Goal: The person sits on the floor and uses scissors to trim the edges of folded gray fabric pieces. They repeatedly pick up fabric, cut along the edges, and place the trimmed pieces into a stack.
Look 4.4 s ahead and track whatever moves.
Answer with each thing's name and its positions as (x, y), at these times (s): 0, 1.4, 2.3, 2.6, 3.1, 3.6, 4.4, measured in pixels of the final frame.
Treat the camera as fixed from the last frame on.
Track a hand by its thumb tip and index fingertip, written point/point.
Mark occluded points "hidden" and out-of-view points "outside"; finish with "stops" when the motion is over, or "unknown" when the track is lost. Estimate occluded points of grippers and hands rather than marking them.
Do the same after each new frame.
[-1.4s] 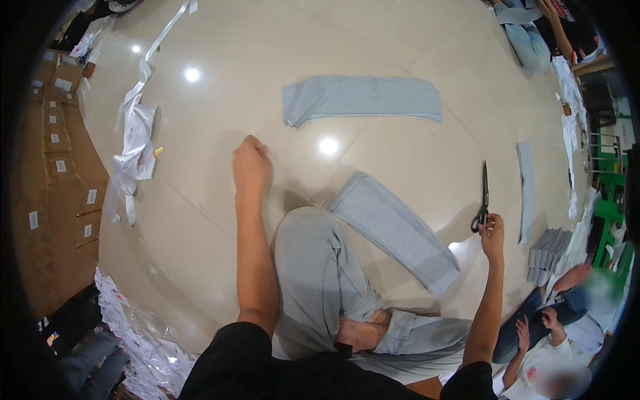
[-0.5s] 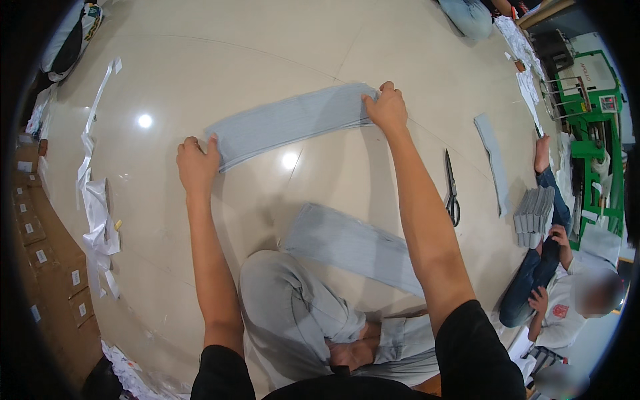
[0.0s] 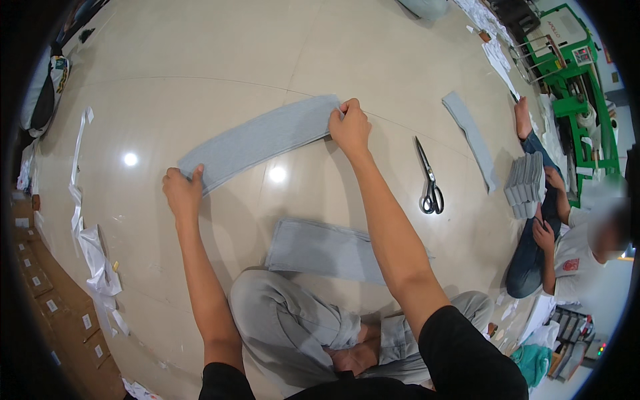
stack of long gray fabric strips: (260, 138) (353, 242) (362, 258) (368, 259) (380, 259) stops
left hand: (199, 168)/(178, 174) (282, 228)/(276, 214) (418, 266)/(424, 258) (413, 269)/(421, 262) (420, 272)/(427, 261) (420, 272)/(426, 262) (422, 263)/(425, 254)
right hand: (335, 113)/(341, 109) (419, 262)/(422, 263) (425, 266)/(427, 262) (429, 270)/(430, 266) (443, 266)/(443, 264) (432, 272)/(434, 270) (430, 267)/(432, 262)

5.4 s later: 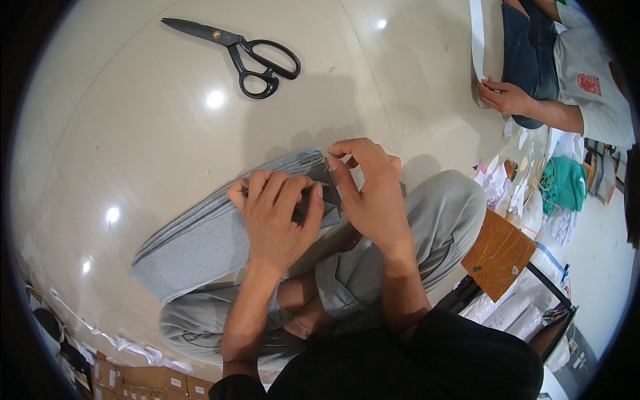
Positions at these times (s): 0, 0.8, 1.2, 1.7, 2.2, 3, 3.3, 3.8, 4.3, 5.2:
stack of long gray fabric strips: (228, 228) (226, 229) (228, 226) (229, 225) (231, 224) (231, 225) (232, 226) (216, 235) (206, 232) (261, 206)
left hand: (315, 190)/(309, 188) (311, 184)/(311, 177) (314, 195)/(313, 187) (311, 200)/(308, 193) (315, 207)/(306, 207) (312, 191)/(312, 181) (313, 191)/(312, 181) (326, 224)/(322, 208) (145, 243)/(131, 232) (188, 231)/(186, 231)
right hand: (334, 169)/(336, 161) (353, 156)/(354, 155) (347, 162)/(347, 144) (333, 175)/(330, 164) (338, 174)/(338, 164) (342, 158)/(344, 160) (333, 157)/(333, 148) (369, 138)/(359, 141) (263, 192)/(258, 157) (287, 222)/(282, 205)

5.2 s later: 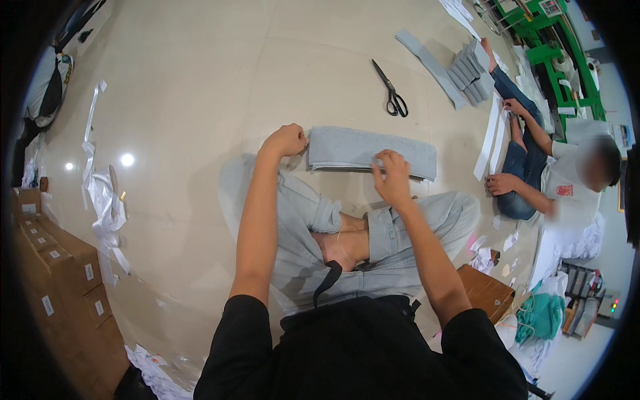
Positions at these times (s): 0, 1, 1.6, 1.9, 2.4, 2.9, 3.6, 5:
stack of long gray fabric strips: (368, 150) (374, 144) (345, 131) stops
left hand: (307, 141)/(300, 143) (322, 149)/(315, 145) (319, 159)/(315, 147) (320, 159)/(319, 149) (319, 158)/(318, 151) (320, 155)/(320, 148) (320, 156)/(321, 147) (325, 156)/(323, 146)
right hand: (374, 167)/(378, 156) (334, 145)/(330, 139) (334, 149)/(328, 139) (337, 150)/(332, 140) (333, 145)/(328, 135) (337, 145)/(332, 136) (330, 141)/(329, 136) (336, 144)/(334, 140)

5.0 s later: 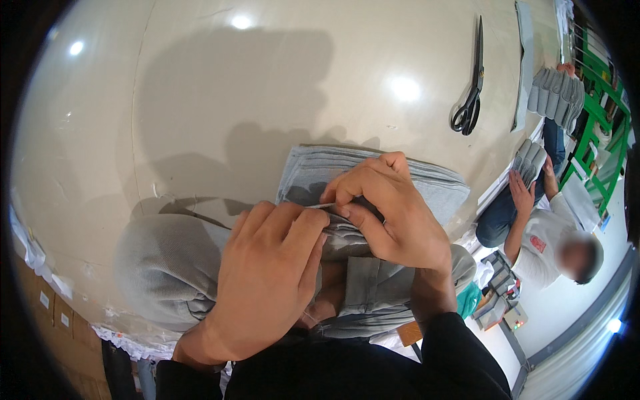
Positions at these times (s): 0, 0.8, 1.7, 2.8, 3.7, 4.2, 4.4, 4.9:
stack of long gray fabric strips: (370, 187) (368, 186) (368, 186) (369, 186) (367, 186) (368, 186) (368, 186) (390, 214)
left hand: (318, 243)/(319, 219) (326, 252)/(324, 236) (328, 254)/(324, 237) (322, 262)/(322, 236) (318, 274)/(321, 239) (327, 265)/(322, 240) (321, 258)/(323, 228) (307, 222)/(290, 194)
right hand: (347, 210)/(345, 203) (336, 200)/(339, 186) (331, 192)/(333, 180) (334, 196)/(335, 183) (335, 192)/(335, 178) (334, 185)/(334, 169) (334, 184)/(335, 173) (349, 183)/(346, 172)

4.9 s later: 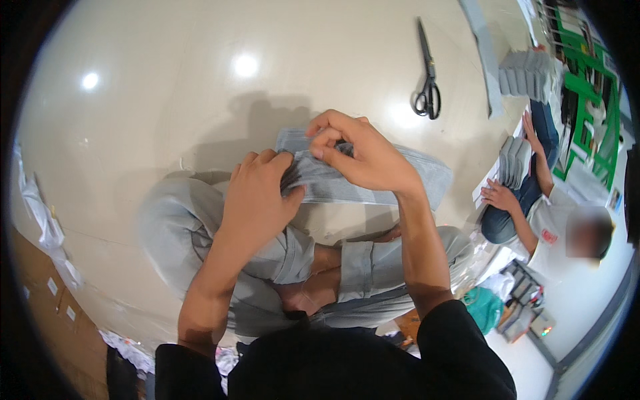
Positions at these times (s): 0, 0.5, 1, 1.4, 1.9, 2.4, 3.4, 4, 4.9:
stack of long gray fabric strips: (365, 178) (425, 217) (425, 217) (425, 217) (425, 217) (425, 217) (425, 217) (425, 217) (382, 213)
folded bundle of gray fabric: hidden (390, 169) (414, 172) (407, 163) (409, 161) (450, 192) (461, 132) (464, 133) (472, 143)
left hand: (296, 189)/(282, 167) (390, 189)/(369, 175) (389, 166)/(368, 155) (397, 159)/(362, 149) (404, 163)/(367, 137) (454, 188)/(445, 163) (439, 109)/(424, 83) (254, 151)/(239, 133) (272, 133)/(271, 123)
right hand: (322, 147)/(320, 140) (411, 188)/(380, 173) (438, 173)/(432, 158) (431, 169)/(431, 160) (428, 168)/(430, 165) (451, 177)/(465, 151) (464, 148)/(459, 143) (456, 131)/(468, 115) (307, 142)/(302, 123)

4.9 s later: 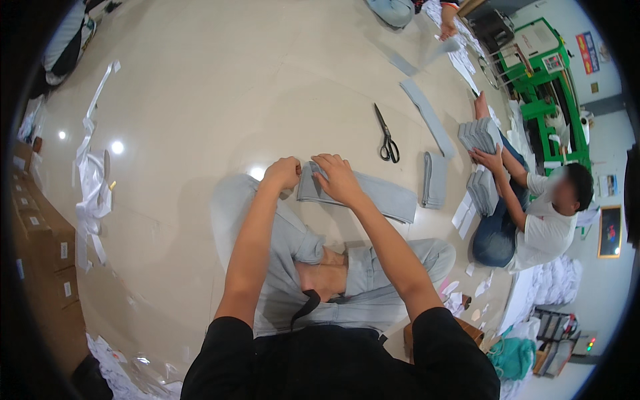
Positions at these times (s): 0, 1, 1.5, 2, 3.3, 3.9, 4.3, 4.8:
stack of long gray fabric strips: (362, 192) (352, 188) (354, 185) (354, 183) (355, 184) (352, 186) (353, 184) (343, 188)
left hand: (297, 177)/(296, 173) (313, 198)/(313, 184) (312, 196)/(306, 177) (313, 216)/(319, 190) (314, 206)/(314, 180) (319, 217)/(320, 193) (318, 215)/(319, 191) (326, 221)/(327, 197)
right hand: (319, 175)/(316, 164) (323, 172)/(323, 166) (324, 177)/(327, 174) (318, 169)/(319, 164) (328, 181)/(329, 178) (320, 173)/(320, 168) stops

